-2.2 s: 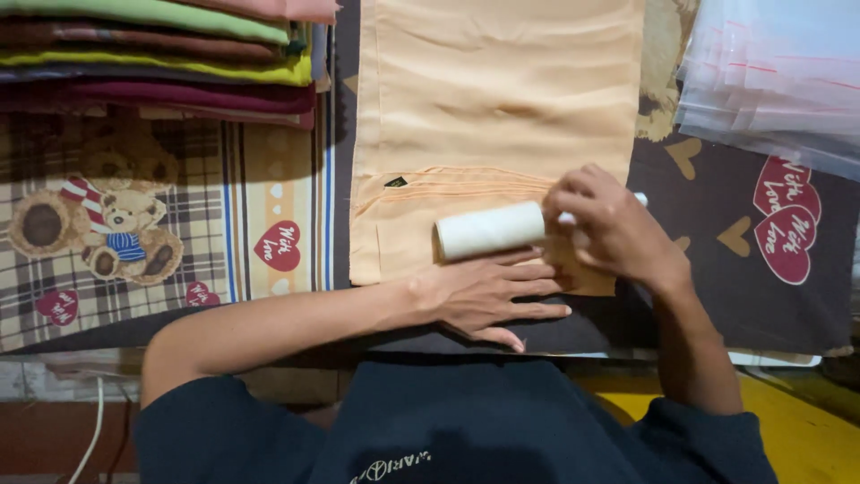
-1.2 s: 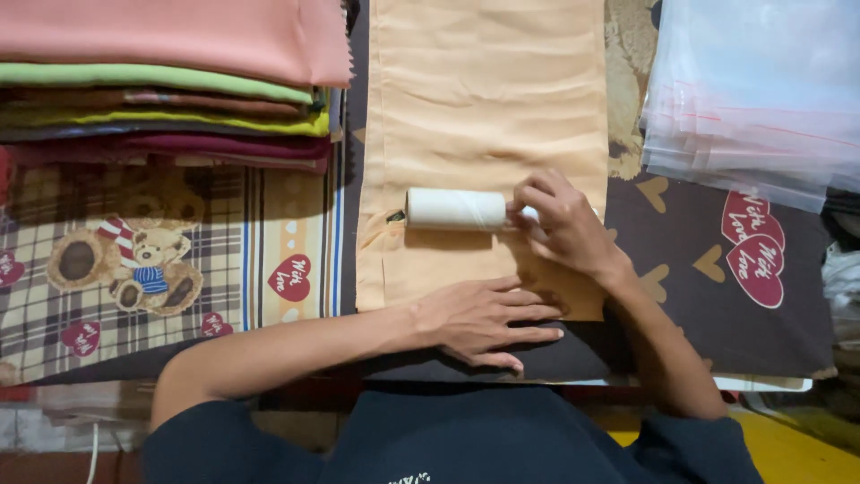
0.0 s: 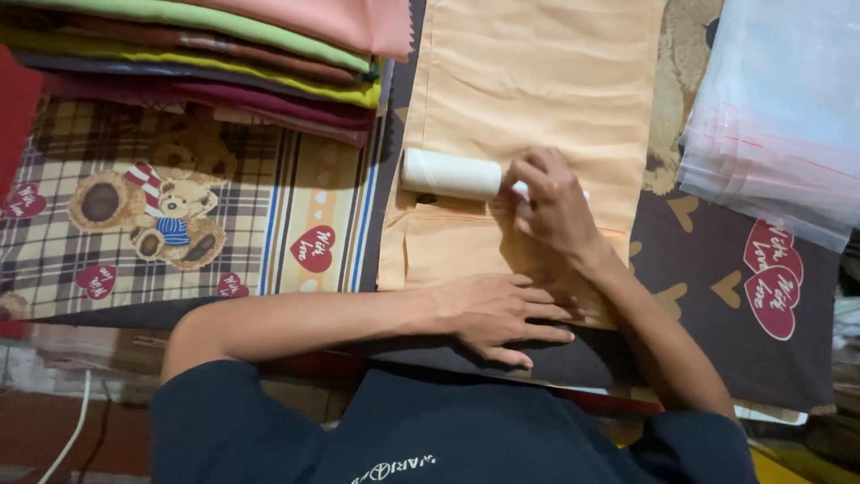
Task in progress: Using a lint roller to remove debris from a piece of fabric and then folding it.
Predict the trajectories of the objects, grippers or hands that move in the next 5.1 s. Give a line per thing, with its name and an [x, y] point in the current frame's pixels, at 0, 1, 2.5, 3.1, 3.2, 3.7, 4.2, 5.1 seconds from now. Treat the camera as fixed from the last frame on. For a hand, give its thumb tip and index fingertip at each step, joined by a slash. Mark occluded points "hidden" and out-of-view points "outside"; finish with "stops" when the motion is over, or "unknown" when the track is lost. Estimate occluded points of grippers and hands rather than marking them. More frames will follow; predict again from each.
white lint roller: [469, 177] [484, 152] [509, 225] [507, 216] [507, 218] [493, 248] [469, 223] [502, 223]
right hand: [525, 199]/[514, 191] [534, 169]/[532, 169] [564, 224]/[556, 223] [557, 221]/[551, 220] [555, 220]/[550, 220] [557, 243]/[536, 236] [516, 222]/[513, 222] [556, 230]/[551, 226]

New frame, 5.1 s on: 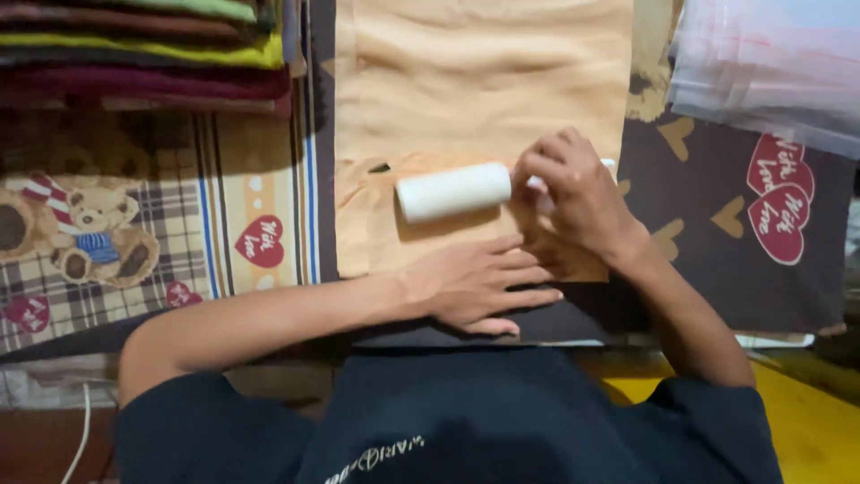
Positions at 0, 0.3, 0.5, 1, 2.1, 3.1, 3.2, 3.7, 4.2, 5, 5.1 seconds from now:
white lint roller: [472, 190] [485, 164] [494, 142] [492, 101] [553, 77] [609, 108] [614, 151] [591, 151] [599, 117] [593, 177] [605, 118]
left hand: [525, 340]/[560, 301] [523, 336]/[565, 297] [521, 337]/[563, 298] [504, 322]/[568, 301] [555, 318]/[600, 278] [555, 317]/[600, 278] [552, 321]/[598, 279] [548, 331]/[598, 279] [546, 330]/[597, 280] stops
right hand: [533, 189]/[526, 186] [549, 165]/[545, 161] [552, 150]/[551, 144] [554, 114]/[549, 107] [606, 104]/[609, 94] [673, 138]/[666, 129] [670, 170]/[662, 158] [656, 157]/[646, 150] [657, 138]/[651, 132] [655, 185]/[651, 177] [662, 156]/[655, 147]

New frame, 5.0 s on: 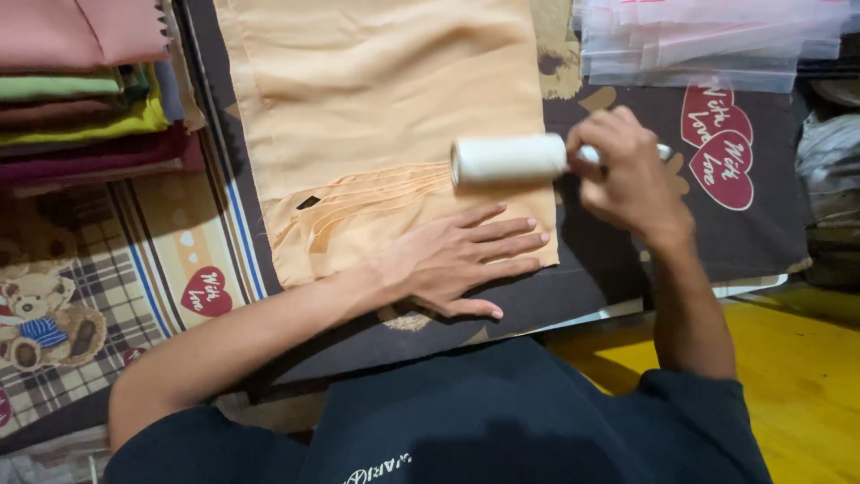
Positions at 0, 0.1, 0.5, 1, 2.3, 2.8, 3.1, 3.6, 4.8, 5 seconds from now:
white lint roller: [525, 157] [526, 97] [536, 89] [606, 92] [600, 104] [600, 104] [604, 92] [503, 93] [442, 130] [427, 82]
peach fabric: [394, 133] [394, 133] [394, 133] [394, 133] [402, 183] [401, 176] [382, 165] stops
left hand: [502, 314]/[541, 261] [502, 315]/[541, 261] [503, 314]/[543, 262] [478, 293]/[525, 286] [369, 269]/[350, 245] [323, 235]/[291, 226] [462, 297]/[486, 279] [483, 297]/[523, 266] stops
right hand: [586, 154]/[578, 148] [588, 124]/[577, 117] [592, 115]/[586, 108] [633, 144]/[651, 133] [506, 225]/[510, 210] [594, 160]/[628, 133] [621, 149]/[638, 128] [573, 103]/[565, 97] [499, 129]/[498, 128] [495, 96]/[491, 88]

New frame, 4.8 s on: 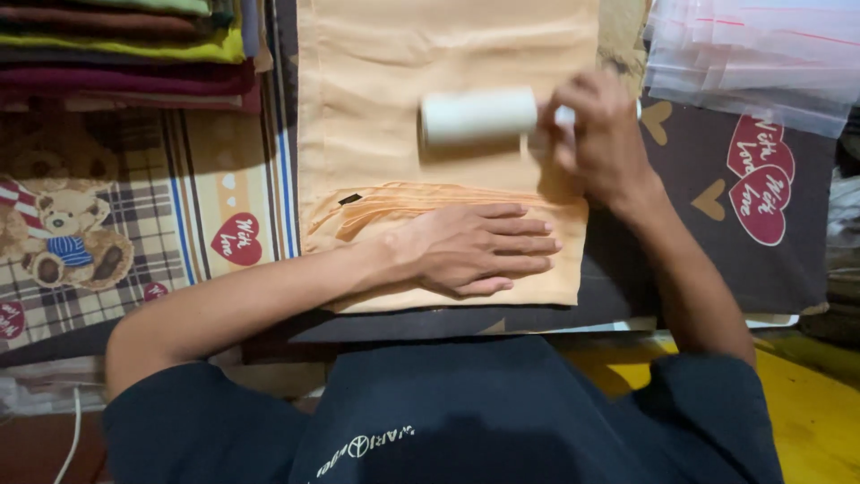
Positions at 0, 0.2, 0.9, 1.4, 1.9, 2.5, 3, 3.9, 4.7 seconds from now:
white lint roller: [497, 116] [493, 64] [433, 124] [392, 91] [384, 82] [454, 19] [521, 12] [494, 15] [673, 113]
left hand: [511, 286]/[551, 265] [510, 285]/[552, 264] [512, 287]/[551, 264] [510, 293]/[549, 270] [515, 291]/[553, 271] [510, 288]/[550, 262] [511, 287]/[551, 263] [513, 286]/[551, 263] [527, 260]/[532, 258]
right hand: [554, 124]/[555, 123] [557, 90]/[557, 81] [499, 129]/[488, 125] [454, 102]/[455, 103] [442, 90]/[450, 99] [512, 39]/[522, 38] [567, 51]/[577, 49] [555, 36]/[554, 38] [687, 171]/[700, 155]

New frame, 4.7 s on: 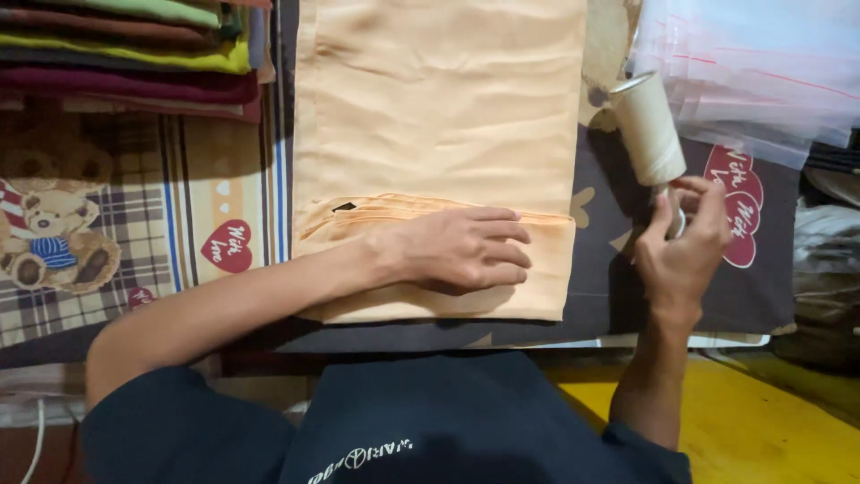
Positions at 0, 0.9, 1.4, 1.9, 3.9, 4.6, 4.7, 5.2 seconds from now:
white lint roller: [653, 142] [658, 150] [658, 150] [658, 150] [658, 150] [603, 224] [566, 256] [553, 269]
peach fabric: [437, 153] [445, 162] [447, 102] [451, 96] [450, 134] stops
left hand: [516, 276]/[521, 274] [292, 252]/[358, 221] [326, 121]/[328, 147] [351, 145]/[325, 164] unknown
right hand: [666, 197]/[678, 182] [577, 247]/[539, 217] [577, 156]/[559, 163] [567, 171]/[571, 145] [593, 45]/[626, 12] [640, 243]/[645, 218] [603, 255]/[607, 237] [605, 253]/[598, 257]

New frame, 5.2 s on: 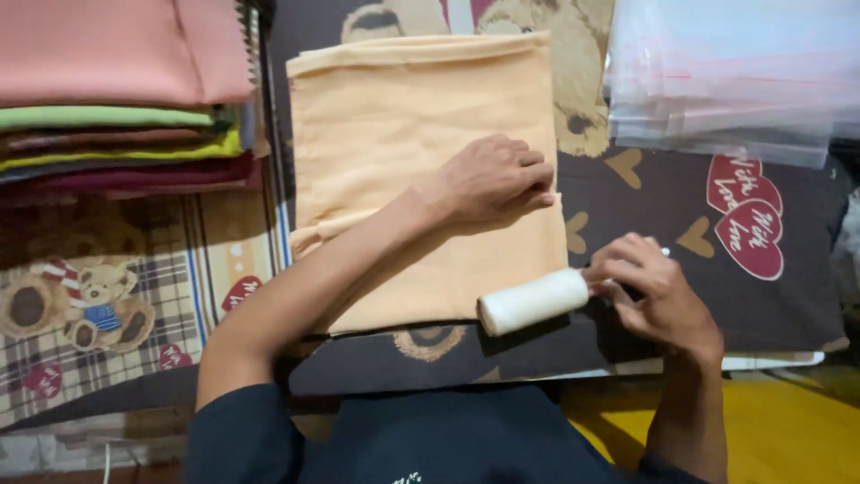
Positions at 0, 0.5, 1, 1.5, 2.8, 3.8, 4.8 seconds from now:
white lint roller: [548, 296] [548, 268] [541, 236] [543, 275] [541, 289] [538, 242] [539, 309]
right hand: [603, 275]/[595, 280] [606, 264]/[595, 267] [595, 242]/[592, 253] [595, 261]/[594, 269] [593, 278]/[589, 277] [593, 253]/[589, 245] [580, 290]/[582, 287]

